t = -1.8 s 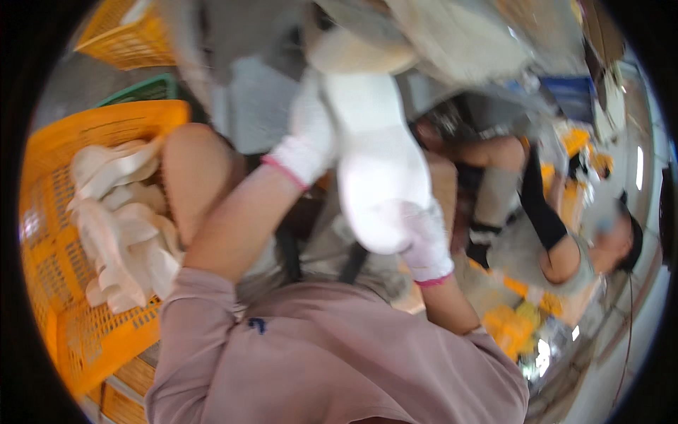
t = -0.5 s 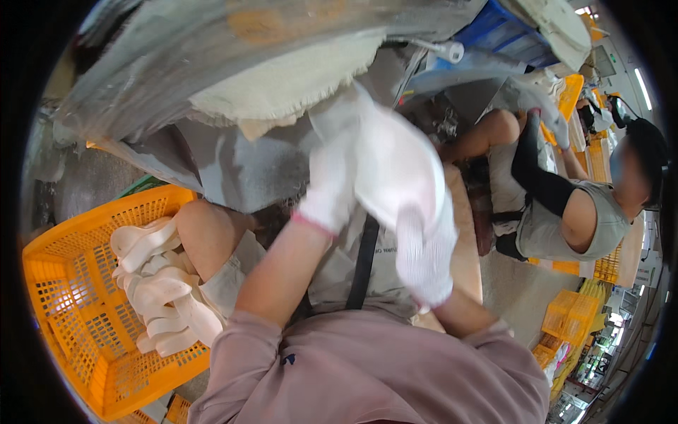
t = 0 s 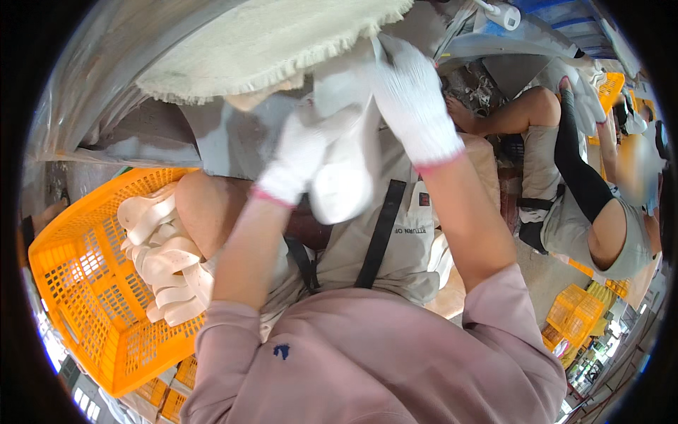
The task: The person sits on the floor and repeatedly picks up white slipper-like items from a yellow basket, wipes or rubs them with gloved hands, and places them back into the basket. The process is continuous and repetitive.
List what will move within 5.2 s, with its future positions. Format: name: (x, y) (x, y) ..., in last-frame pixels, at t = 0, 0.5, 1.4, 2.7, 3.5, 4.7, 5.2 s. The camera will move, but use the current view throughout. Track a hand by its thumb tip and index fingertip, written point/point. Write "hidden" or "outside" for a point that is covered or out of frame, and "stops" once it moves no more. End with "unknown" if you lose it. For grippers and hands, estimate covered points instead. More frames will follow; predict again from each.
white slipper sole: (345, 143) (317, 87) (319, 123) (314, 106) (329, 146) (347, 150) (402, 165)
left hand: (342, 117)/(343, 103) (305, 82)/(299, 77) (295, 84)/(317, 77) (287, 100)/(295, 85) (274, 90)/(304, 77) (298, 84)/(321, 75) (229, 194)/(216, 173)
right hand: (367, 77)/(371, 56) (372, 40)/(384, 46) (308, 158)/(305, 137) (271, 136)/(297, 103) (326, 215)/(336, 188) (353, 201)/(347, 168) (459, 222)/(464, 197)

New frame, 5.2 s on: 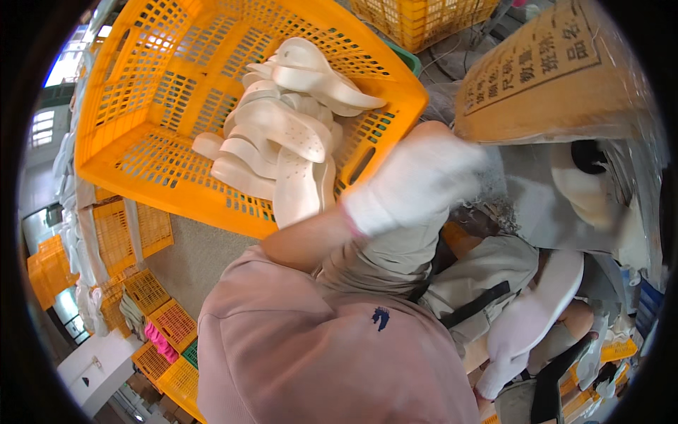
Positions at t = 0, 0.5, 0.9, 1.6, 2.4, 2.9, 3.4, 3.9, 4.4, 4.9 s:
white slipper sole: (318, 81) (443, 204) (531, 269) (499, 212) (548, 217) (509, 187) (486, 221) (517, 181) (505, 167) (495, 208)
left hand: (465, 184)/(469, 158) (453, 243)/(478, 239) (556, 245)/(557, 240) (544, 217)/(536, 214) (566, 217)/(560, 218) (529, 149)/(539, 159) (538, 138)/(550, 168) (533, 145)/(541, 168) (527, 164)/(533, 168) (532, 169)/(539, 175)
right hand: (505, 335)/(517, 324) (495, 313)/(508, 295) (519, 329)/(535, 317) (581, 229)/(586, 219) (550, 265)/(570, 251) (527, 220)/(546, 206) (515, 229)/(531, 207) (518, 223)/(543, 221) (528, 197)/(543, 203) (499, 249)/(523, 234)

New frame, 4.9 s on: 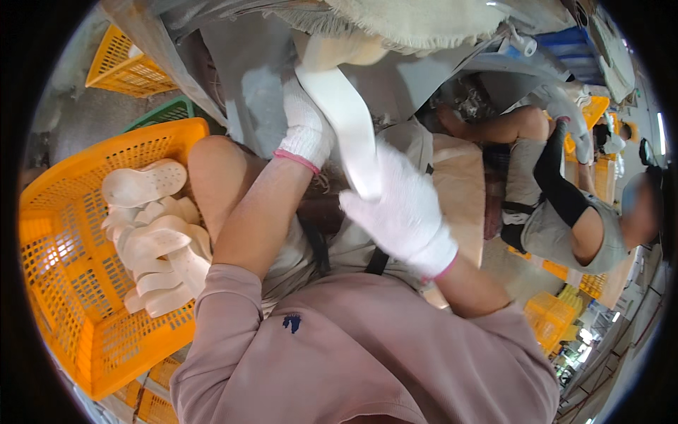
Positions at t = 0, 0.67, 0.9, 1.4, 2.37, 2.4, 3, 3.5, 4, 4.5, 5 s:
white slipper sole: (347, 127) (383, 115) (452, 138) hidden hidden hidden hidden hidden hidden hidden hidden
white slipper sole: (144, 182) (144, 182) (144, 182) (145, 191) (335, 85) (331, 95) (337, 59) (392, 94) (322, 41) (295, 52) (350, 143)
left hand: (330, 72)/(342, 69) (348, 85)/(354, 86) (257, 149)/(253, 142) (143, 202)/(135, 188) (308, 81)/(298, 75) (309, 89)/(301, 84) (319, 68)/(310, 64) (400, 81)/(395, 87) (325, 65)/(329, 74) (311, 70)/(307, 77) (327, 69)/(355, 82)
right hand: (342, 172)/(351, 136) (412, 173)/(404, 151) (453, 194)/(452, 176) (419, 190)/(419, 165) (412, 51)/(406, 58) (403, 52)/(399, 55) (411, 49)/(407, 55) (413, 153)/(407, 130) (331, 119)/(333, 111) (304, 109)/(302, 98) (336, 193)/(356, 140)

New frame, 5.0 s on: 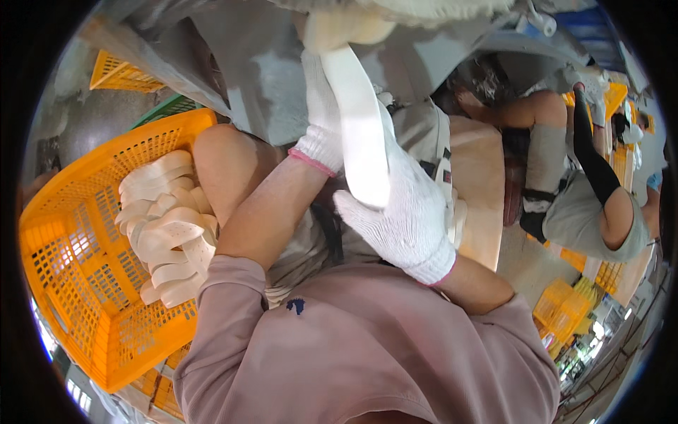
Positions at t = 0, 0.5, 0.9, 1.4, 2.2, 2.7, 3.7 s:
white slipper sole: (357, 125) (340, 78) (337, 90) (334, 73) (370, 109) (398, 101) hidden
white slipper sole: (157, 175) (157, 175) (157, 175) (157, 175) (157, 175) (157, 175) (215, 158)
left hand: (326, 49)/(358, 61) (323, 46)/(337, 37) (308, 48)/(332, 45) (315, 55)/(337, 49) (341, 52)/(381, 47) (348, 85)/(343, 76) (182, 208)/(162, 182)
right hand: (337, 178)/(357, 121) (318, 102)/(348, 70) (320, 121)/(350, 83) (309, 89)/(342, 56) (384, 177)/(389, 149) (456, 169)/(447, 144) (410, 235)/(430, 155)

